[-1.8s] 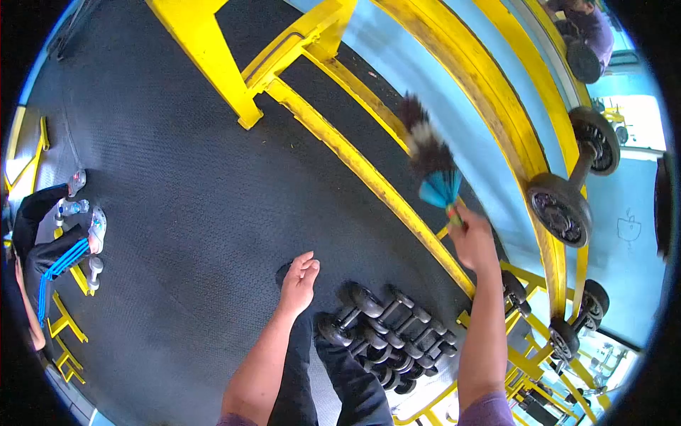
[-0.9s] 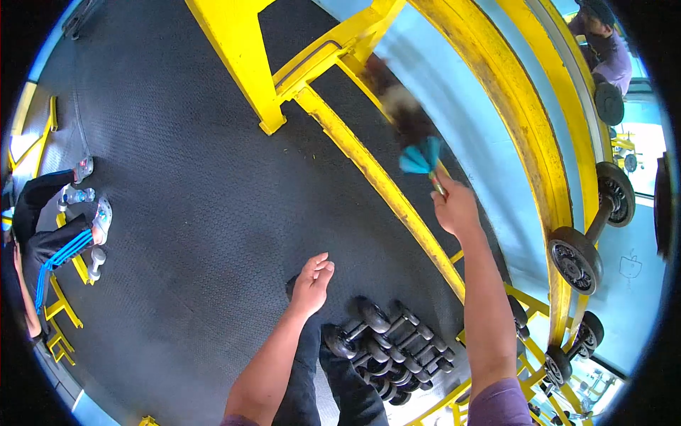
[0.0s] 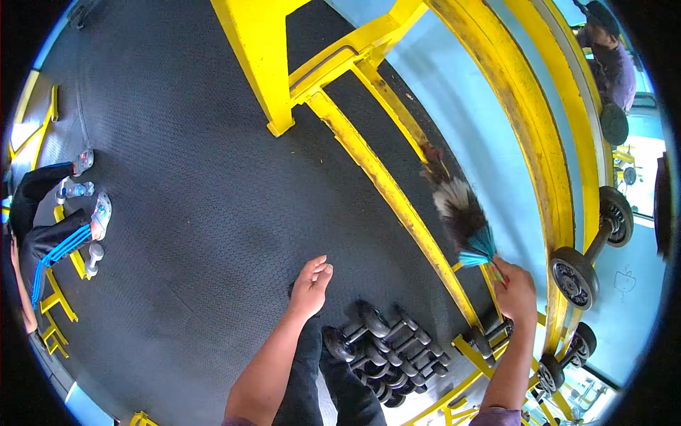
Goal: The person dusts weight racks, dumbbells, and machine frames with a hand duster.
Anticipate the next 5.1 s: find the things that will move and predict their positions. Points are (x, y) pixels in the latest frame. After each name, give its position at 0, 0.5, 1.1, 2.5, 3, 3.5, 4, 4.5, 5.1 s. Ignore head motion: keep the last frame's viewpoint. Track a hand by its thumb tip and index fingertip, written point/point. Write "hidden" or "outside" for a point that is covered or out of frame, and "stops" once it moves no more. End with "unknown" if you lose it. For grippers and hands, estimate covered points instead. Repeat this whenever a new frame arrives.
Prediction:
feather duster with blue collar: (464, 216) (434, 137) (436, 122) outside outside outside outside (522, 412) (553, 386)
left hand: (328, 268)/(323, 258) (324, 277)/(319, 267) (330, 283)/(326, 272) outside outside outside outside outside/(523, 420) (527, 420)/(533, 413)
right hand: (497, 283)/(497, 257) (450, 208)/(453, 181) (436, 186)/(445, 163) outside outside outside outside outside/(515, 424) (536, 405)/(533, 404)

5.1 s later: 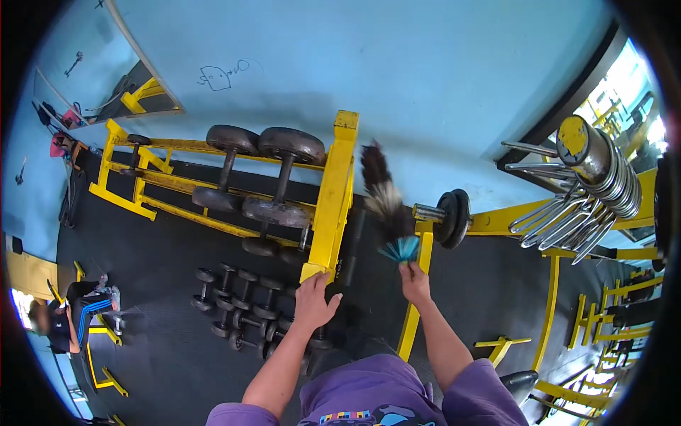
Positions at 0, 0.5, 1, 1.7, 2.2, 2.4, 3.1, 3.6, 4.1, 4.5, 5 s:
feather duster with blue collar: (388, 210) (361, 253) (356, 297) (364, 199) (358, 202) (353, 219) (366, 222) (359, 218) (353, 248) (357, 246) (359, 235)
left hand: (338, 296)/(325, 274) (356, 292)/(346, 272) (356, 302)/(348, 287) (362, 291)/(349, 272) (353, 269)/(350, 264) (355, 272)/(351, 270) (363, 260)/(361, 258) (354, 254)/(342, 247) (352, 252)/(340, 245) (352, 249)/(339, 244) (353, 265)/(341, 255)
right hand: (403, 267)/(407, 271) (358, 307)/(353, 316) (356, 335)/(348, 347) (360, 251)/(357, 262) (355, 234)/(357, 239) (353, 240)/(352, 249) (364, 244)/(366, 252) (363, 238)/(362, 248) (359, 274)/(361, 283) (363, 275)/(365, 283) (376, 267)/(380, 270)

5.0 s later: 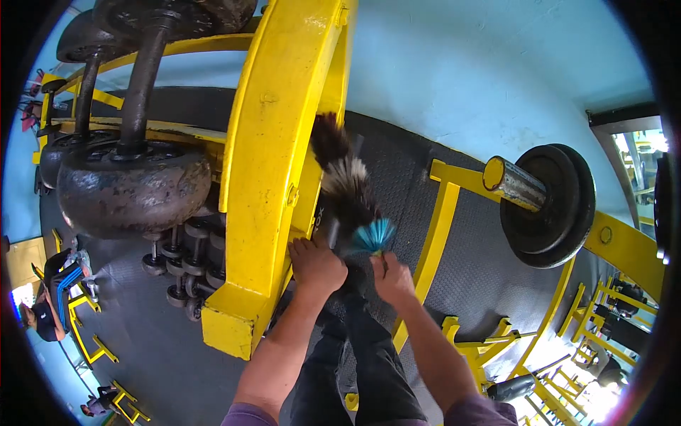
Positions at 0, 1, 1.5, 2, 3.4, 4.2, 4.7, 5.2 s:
feather duster with blue collar: (351, 192) (359, 290) (362, 291) (353, 294) (346, 280) (241, 390) (174, 425) (152, 410)
left hand: (336, 252)/(313, 229) (323, 310)/(324, 285) (312, 313)/(310, 289) (317, 312)/(319, 285) (301, 337)/(284, 307) (239, 415)/(230, 400) outside (165, 411)/(171, 406)
right hand: (378, 259)/(385, 262) (423, 312)/(429, 303) (433, 310)/(436, 299) (394, 318)/(400, 319) (377, 310)/(385, 311) (286, 421)/(299, 396) outside (163, 423)/(156, 412)

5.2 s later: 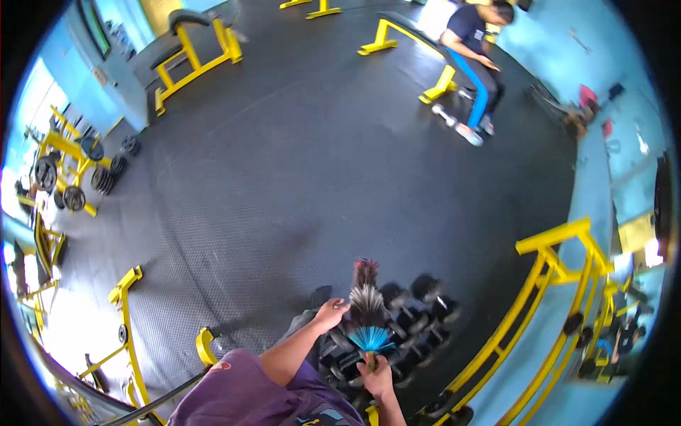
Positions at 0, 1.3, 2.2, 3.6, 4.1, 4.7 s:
feather duster with blue collar: (367, 311) (131, 110) (86, 114) (53, 125) (47, 133) (44, 136)
left hand: (348, 304)/(341, 299) (142, 118)/(147, 119) (84, 114)/(86, 120) (52, 133)/(52, 136) (45, 137)/(44, 137) (44, 136)/(42, 138)
right hand: (360, 365)/(374, 359) (156, 100)/(160, 103) (98, 103)/(102, 101) (54, 130)/(56, 130) (47, 141)/(49, 140) (46, 140)/(47, 139)

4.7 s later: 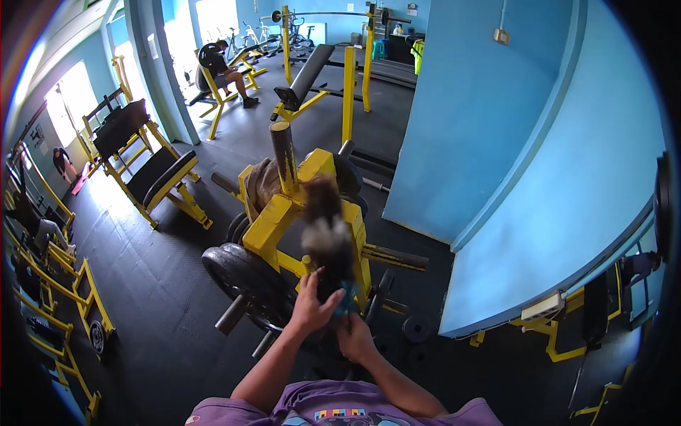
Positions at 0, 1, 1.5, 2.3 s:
feather duster with blue collar: (330, 245) (342, 268) (372, 282) (373, 283)
left hand: (341, 294)/(324, 269) (320, 287)/(308, 262) (347, 315)/(337, 289) (398, 310)/(380, 294)
right hand: (338, 322)/(344, 318) (385, 334)/(391, 327) (433, 321)/(434, 314) (417, 319)/(420, 311)

